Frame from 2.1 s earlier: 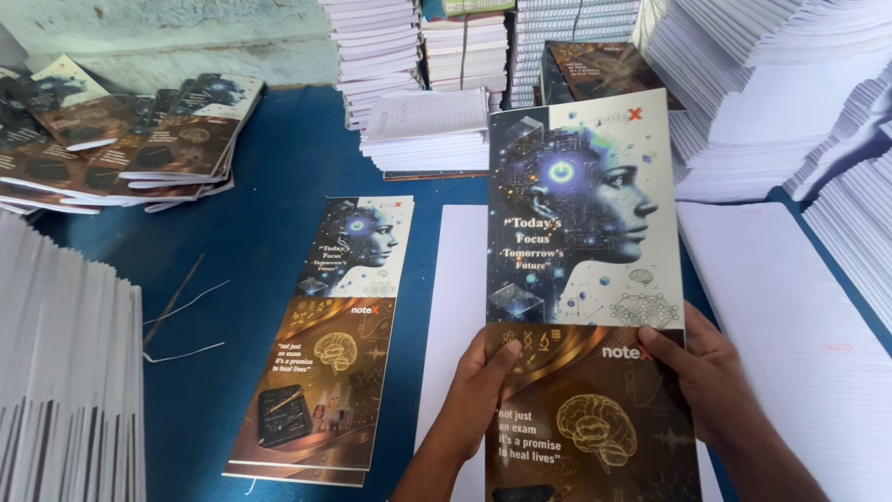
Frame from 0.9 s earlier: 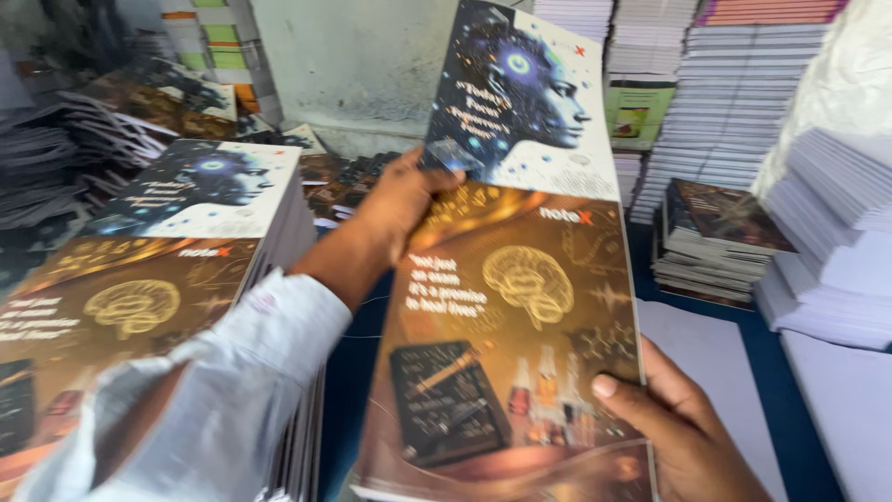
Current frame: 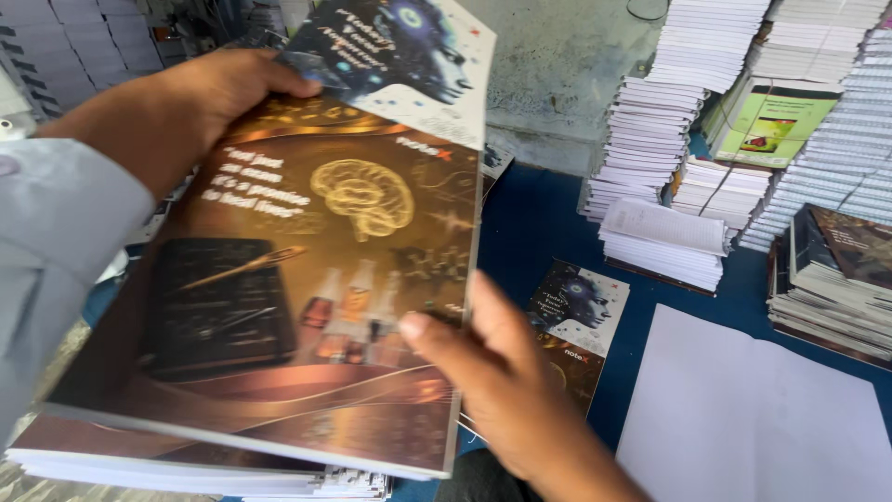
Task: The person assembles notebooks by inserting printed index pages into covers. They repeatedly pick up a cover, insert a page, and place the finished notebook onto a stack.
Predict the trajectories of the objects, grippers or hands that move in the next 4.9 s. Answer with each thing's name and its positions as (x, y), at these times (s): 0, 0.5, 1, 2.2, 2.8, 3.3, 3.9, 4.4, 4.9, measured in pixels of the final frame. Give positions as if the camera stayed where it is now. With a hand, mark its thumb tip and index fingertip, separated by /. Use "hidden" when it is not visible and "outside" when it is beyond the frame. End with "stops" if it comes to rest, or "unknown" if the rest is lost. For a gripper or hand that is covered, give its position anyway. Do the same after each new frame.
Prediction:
assembled noteX notebook: (341, 181) (269, 246) (271, 255) (264, 271) (276, 259) (262, 237) (262, 237) (262, 237) hidden
left hand: (320, 82)/(325, 89) (256, 167)/(255, 179) (244, 198)/(222, 212) (235, 219)/(235, 244) (290, 185)/(265, 138) (555, 229)/(544, 195) (800, 377)/(773, 337) (715, 471)/(694, 444) outside/(646, 484)
right hand: (413, 321)/(407, 273) (295, 371)/(316, 304) (303, 391)/(341, 320) (308, 329)/(382, 290) (410, 287)/(441, 264) (648, 304)/(612, 293) outside/(857, 427) outside outside

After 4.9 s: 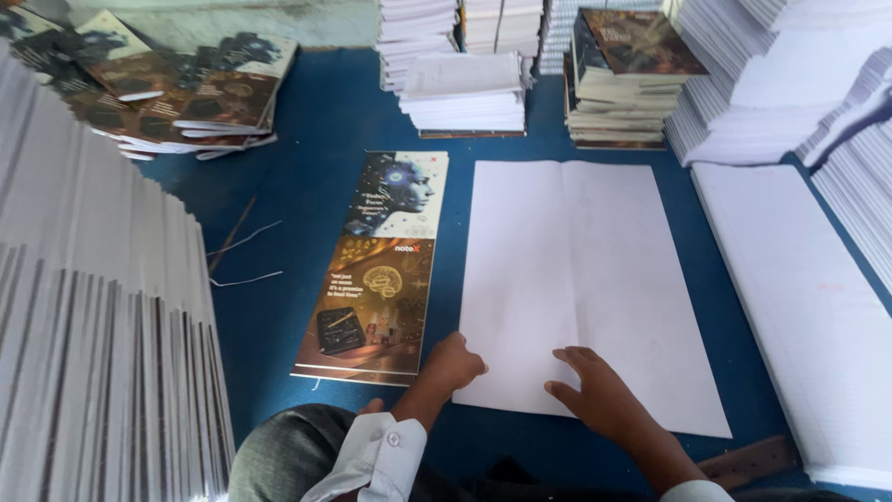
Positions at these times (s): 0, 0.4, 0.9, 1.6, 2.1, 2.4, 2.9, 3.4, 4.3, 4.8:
left hand: (488, 365)/(462, 338) (482, 349)/(452, 338) (497, 329)/(493, 339) (513, 331)/(499, 335) (514, 329)/(500, 334) (493, 338)/(471, 327) (528, 338)/(518, 337) (502, 340)/(485, 359) (487, 320)/(469, 316) (484, 321)/(476, 320)
right hand: (549, 384)/(561, 355) (546, 401)/(553, 363) (526, 397)/(532, 368) (533, 371)/(530, 372) (535, 366)/(532, 370) (553, 363)/(556, 368) (538, 368)/(541, 374) (526, 397)/(531, 383) (615, 332)/(617, 321) (718, 322)/(734, 315)

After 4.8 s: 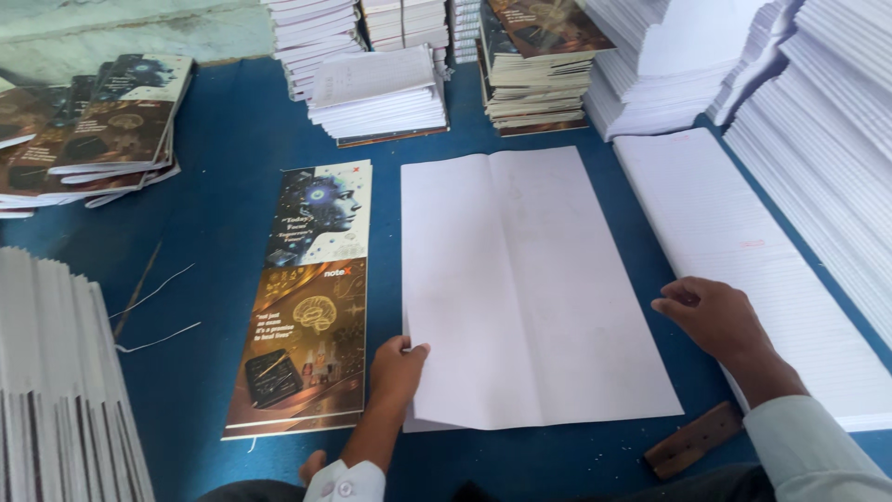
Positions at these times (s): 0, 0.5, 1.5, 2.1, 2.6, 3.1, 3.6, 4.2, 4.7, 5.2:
white folded index sheet: (519, 284) (517, 282) (522, 280) (514, 283) (503, 282) (481, 289) (496, 292) (531, 299) (542, 301) (544, 297)
bundle of ruled pages: (734, 262) (729, 257) (721, 270) (699, 273) (691, 261) (591, 267) (561, 290) (597, 330) (602, 329) hidden
left hand: (426, 346)/(419, 345) (426, 346)/(421, 345) (425, 340)/(421, 338) (412, 337)/(400, 327) (397, 321)/(386, 311) (407, 321)/(403, 307) (479, 341)/(473, 324) (469, 319)/(468, 320) (501, 360)/(498, 347) (501, 351)/(485, 337)
right hand: (659, 306)/(674, 296) (698, 322)/(715, 295) (720, 301)/(799, 310) (722, 296)/(751, 310) (738, 274)/(748, 264) (636, 271)/(636, 264) (596, 292)/(602, 284) (580, 306)/(587, 303) (577, 297)/(578, 311) (575, 298)/(579, 303)

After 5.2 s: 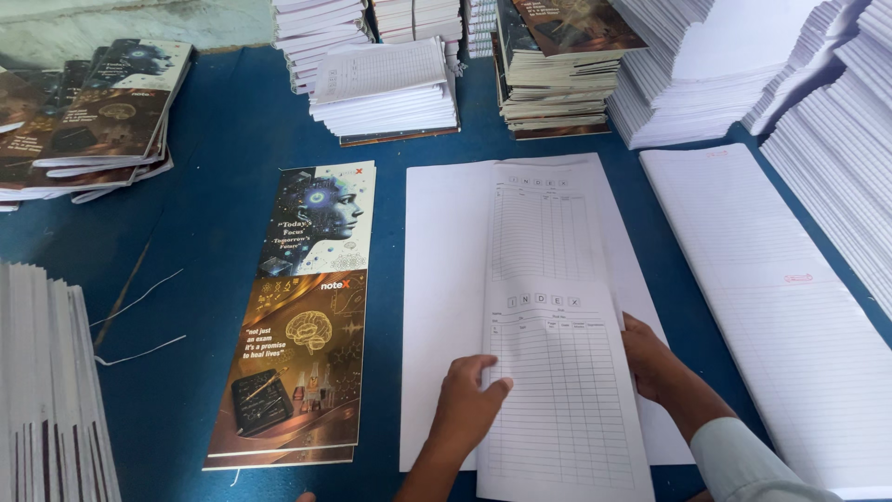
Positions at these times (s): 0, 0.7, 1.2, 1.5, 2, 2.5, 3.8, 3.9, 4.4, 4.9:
white folded index sheet: (555, 321) (525, 295) (512, 295) (512, 296) (513, 297) (512, 296) (510, 292) (517, 291) (531, 310) (521, 324)
left hand: (507, 380)/(489, 361) (454, 306)/(466, 315) (420, 292)/(442, 295) (419, 294)/(445, 296) (415, 296)/(437, 301) (417, 296)/(437, 302) (436, 294)/(448, 287) (438, 296)/(452, 286) (451, 299)/(461, 298) (457, 306)/(468, 311)
right hand: (588, 323)/(592, 327) (587, 324)/(573, 320) (589, 332)/(579, 320) (593, 331)/(582, 315) (592, 333)/(581, 318) (590, 334)/(579, 315) (594, 303)/(586, 302) (595, 298)/(588, 307) (593, 298)/(592, 291) (556, 312)/(569, 307)

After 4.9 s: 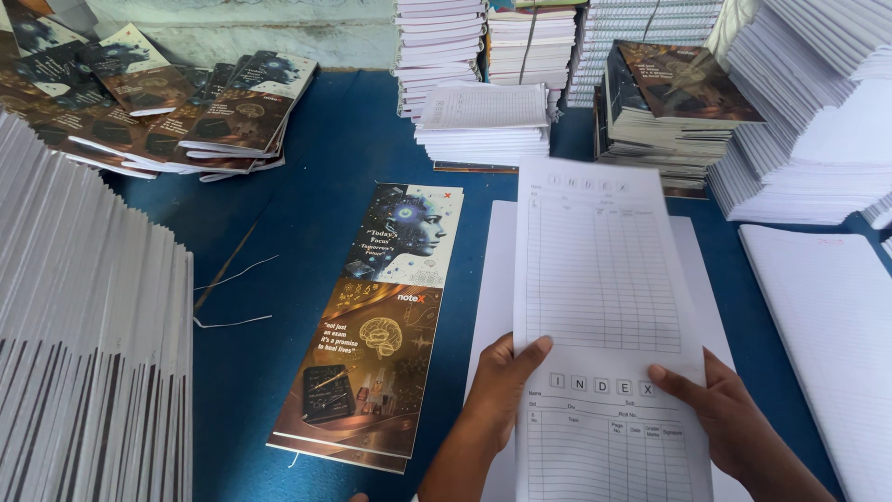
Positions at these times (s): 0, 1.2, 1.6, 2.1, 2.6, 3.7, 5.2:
white folded index sheet: (606, 370) (615, 370) (612, 366) (611, 369) (607, 369) (631, 371) (635, 378)
left hand: (547, 338)/(554, 346) (547, 408)/(545, 408) (559, 408)/(559, 417) (559, 408)/(560, 415) (553, 402)/(553, 420) (493, 358)/(478, 364) (444, 390)/(412, 352)
right hand: (645, 365)/(655, 363) (644, 389)/(657, 404) (644, 384)/(650, 411) (645, 381)/(656, 396) (642, 387)/(651, 390) (670, 394)/(676, 392) (675, 399)/(682, 391)

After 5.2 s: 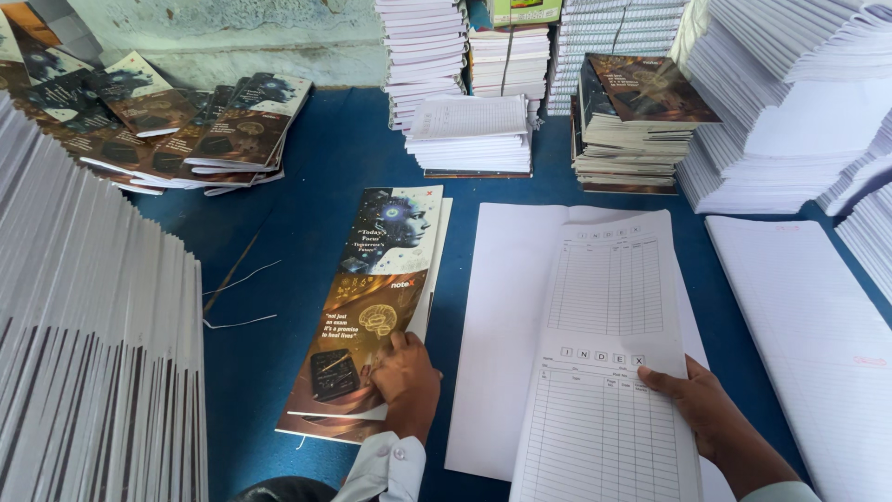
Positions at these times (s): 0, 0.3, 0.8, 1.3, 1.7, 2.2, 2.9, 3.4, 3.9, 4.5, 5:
white folded index sheet: (608, 358) (607, 358) (608, 355) (652, 347) (665, 349) (673, 346) (681, 410) (677, 357) (687, 334) hidden hidden
printed noteX cover: (376, 293) (375, 290) (385, 285) (480, 303) (517, 309) (523, 310) (605, 350) (588, 338) (595, 328) (596, 318) (600, 318)
left hand: (436, 377)/(406, 344) (417, 370)/(400, 334) (433, 344)/(422, 321) (515, 393)/(511, 357) (564, 406)/(543, 368) (533, 397)/(546, 369) (631, 482)/(653, 465) (508, 330)/(522, 333) (509, 311)/(530, 323) stops
right hand: (641, 373)/(649, 369) (639, 372)/(647, 369) (640, 369)/(650, 364) (690, 356)/(694, 353) (704, 357)/(711, 355) (715, 352)/(720, 351) (665, 367)/(659, 363) (654, 360)/(649, 348) (661, 363)/(652, 333) stops

